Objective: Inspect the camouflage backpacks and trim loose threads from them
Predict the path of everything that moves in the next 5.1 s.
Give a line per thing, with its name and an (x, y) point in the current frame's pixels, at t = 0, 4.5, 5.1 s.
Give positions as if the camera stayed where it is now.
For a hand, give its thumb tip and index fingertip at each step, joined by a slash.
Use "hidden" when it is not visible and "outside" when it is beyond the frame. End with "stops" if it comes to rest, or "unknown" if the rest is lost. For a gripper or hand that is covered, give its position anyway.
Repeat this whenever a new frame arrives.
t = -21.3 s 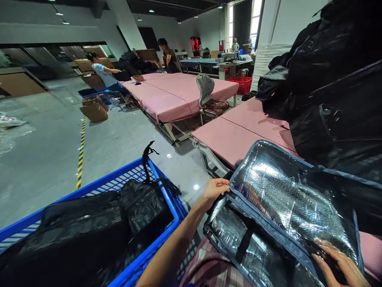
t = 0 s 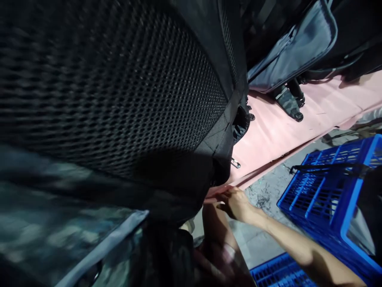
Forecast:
right hand: (217, 208)/(214, 200) outside unknown

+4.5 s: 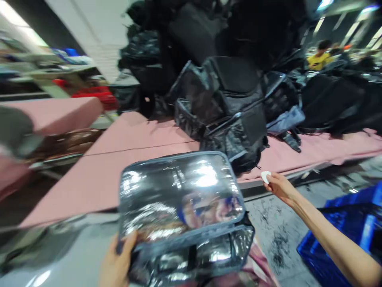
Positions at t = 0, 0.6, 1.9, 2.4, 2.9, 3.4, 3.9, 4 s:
camouflage backpack with silver foil lining: (185, 217) (184, 236) (175, 233) (173, 233) (176, 230) stops
small white wax-like piece: (266, 176) (220, 200) (149, 253) (147, 254) (149, 253) (153, 247) (152, 249) (151, 249)
left hand: (137, 232)/(136, 230) (115, 258)/(119, 246) (113, 266)/(113, 253) (107, 262)/(115, 260) (111, 261)/(120, 255) (109, 262)/(119, 255) (112, 262)/(115, 263) (112, 262)/(116, 263)
right hand: (264, 177)/(261, 177) (219, 205)/(218, 190) (149, 253)/(150, 254) (149, 254)/(147, 258) (151, 252)/(149, 257) (153, 247)/(151, 251) stops

